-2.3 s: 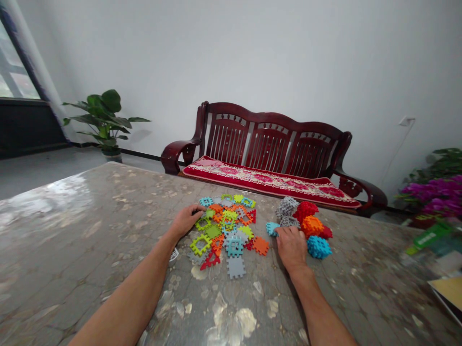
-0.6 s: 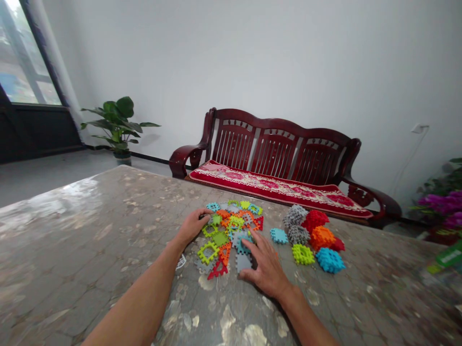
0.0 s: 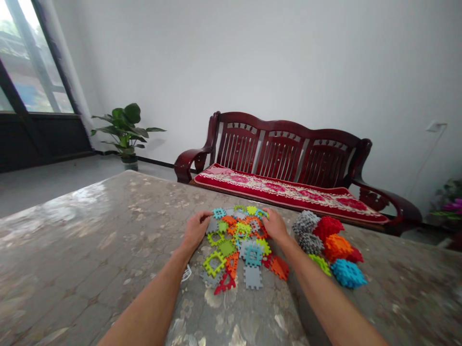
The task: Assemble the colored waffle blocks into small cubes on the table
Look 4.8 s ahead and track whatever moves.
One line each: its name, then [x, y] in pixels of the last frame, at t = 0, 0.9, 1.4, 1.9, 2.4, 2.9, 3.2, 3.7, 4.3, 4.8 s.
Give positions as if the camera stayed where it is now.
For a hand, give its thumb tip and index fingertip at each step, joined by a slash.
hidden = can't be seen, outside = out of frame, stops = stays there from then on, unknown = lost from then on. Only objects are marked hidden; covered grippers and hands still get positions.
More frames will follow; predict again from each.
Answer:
lime green open-frame waffle piece: [261, 213] hidden hidden hidden [264, 220] [259, 220] [256, 220] [251, 220] [249, 218] [247, 216]
lime green solid waffle piece: [251, 210] [251, 210] [256, 214] [257, 232] [257, 232] [258, 232] [258, 227] [253, 234] stops
right hand: [264, 218]/[262, 210] [254, 217]/[252, 210] [262, 216]/[259, 211] unknown

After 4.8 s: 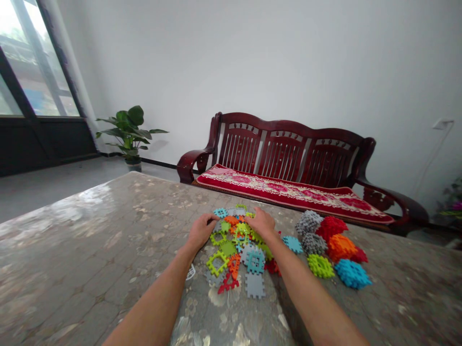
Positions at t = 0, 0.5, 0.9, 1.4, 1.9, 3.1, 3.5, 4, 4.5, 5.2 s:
lime green open-frame waffle piece: [250, 216] [258, 237] [257, 235] [254, 232] [254, 231] [308, 259] [321, 264] stops
right hand: [248, 218]/[254, 210] [268, 237]/[257, 221] [254, 240]/[259, 232] [258, 240]/[258, 228] [252, 238]/[254, 228] [306, 263]/[305, 236] [328, 268]/[322, 240] [327, 270]/[314, 252] [266, 239]/[261, 224] [260, 237]/[260, 222]

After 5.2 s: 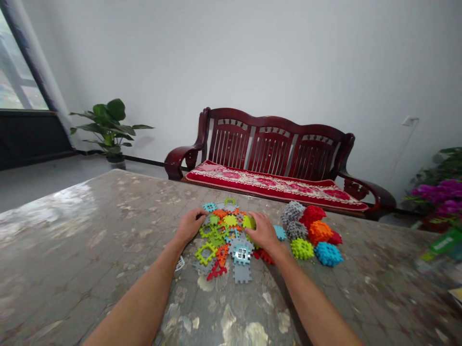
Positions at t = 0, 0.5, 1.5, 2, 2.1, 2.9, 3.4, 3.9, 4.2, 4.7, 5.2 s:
lime green solid waffle piece: [248, 222] [258, 218] stops
light blue window waffle piece: [242, 255] [242, 255] [242, 239] [247, 235] [247, 235] [247, 238] [255, 243] hidden hidden hidden [259, 242]
gray solid waffle piece: hidden hidden hidden hidden hidden [246, 228] [246, 228] [244, 230] [244, 229] [250, 225] [254, 221]
gray solid waffle piece: [242, 274] [241, 273] [241, 252] [246, 245] stops
left hand: [204, 217]/[208, 216] [219, 233]/[219, 212] [226, 267]/[224, 230] [218, 224]/[213, 211] [214, 221]/[208, 209] [198, 219]/[199, 212] [204, 217]/[208, 214] stops
right hand: [248, 228]/[247, 214] [246, 267]/[251, 235] [247, 249]/[249, 230] [258, 243]/[255, 232] [257, 243]/[254, 232] [253, 245]/[249, 231] [265, 239]/[258, 233] [242, 235]/[243, 219] [245, 235]/[243, 223] [255, 227]/[254, 216] [262, 219]/[260, 214]

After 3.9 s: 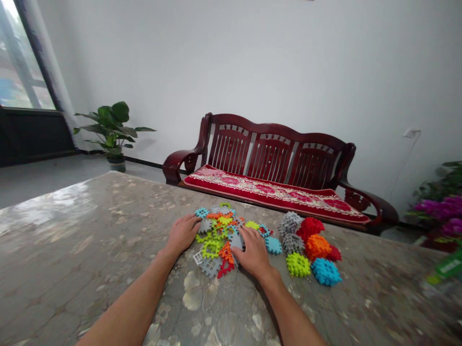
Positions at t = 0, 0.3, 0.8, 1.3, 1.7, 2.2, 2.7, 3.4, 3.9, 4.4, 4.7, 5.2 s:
gray solid waffle piece: [238, 241] [238, 240] [244, 236] [248, 232] [243, 235] [240, 236] [238, 237] [241, 233] [256, 223] [263, 217] [261, 217] [258, 217]
right hand: [236, 246]/[237, 229] [239, 246]/[237, 233] [250, 238]/[249, 226] [257, 230]/[255, 223] [248, 236]/[246, 227] [245, 241]/[241, 227] [245, 243]/[236, 228] [249, 240]/[240, 224] [262, 228]/[257, 217] [271, 219]/[264, 210] [270, 219]/[262, 210] [262, 219]/[260, 214]

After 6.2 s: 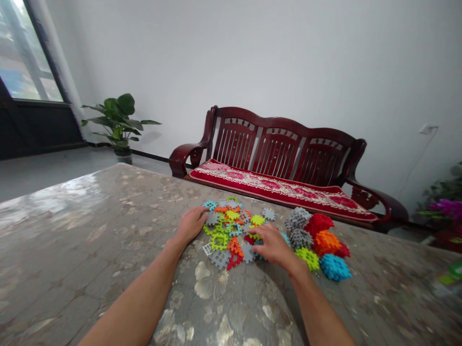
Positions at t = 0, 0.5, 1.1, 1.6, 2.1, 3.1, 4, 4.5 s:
gray solid waffle piece: [248, 252] [247, 251] [246, 251] [260, 230] [269, 209] [270, 207] [272, 212] [273, 214]
right hand: [255, 246]/[248, 232] [247, 260]/[238, 242] [249, 261]/[237, 242] [262, 237]/[258, 218] [271, 215]/[268, 204] [270, 213]/[268, 202] [261, 214]/[252, 209] [232, 209]/[230, 208]

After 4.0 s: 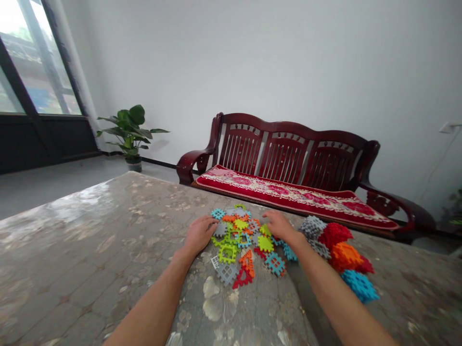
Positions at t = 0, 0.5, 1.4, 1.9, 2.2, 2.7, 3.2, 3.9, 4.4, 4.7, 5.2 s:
gray solid waffle piece: [240, 212] [240, 216] [251, 223] [251, 220] [278, 216] [282, 220] [281, 225] [287, 227] stops
gray solid waffle piece: [231, 211] [231, 211] [231, 211] [231, 211] [231, 211] [231, 211] [231, 211] [231, 211] [231, 211] [231, 210] [242, 223]
right hand: [271, 223]/[261, 217] [240, 218]/[239, 217] [259, 220]/[255, 219] [253, 227]/[251, 213] [281, 223]/[277, 207] [286, 228]/[281, 212] [285, 232]/[276, 226] [243, 217]/[237, 213] [229, 214]/[225, 207] [233, 209]/[229, 207] [251, 227]/[245, 218]

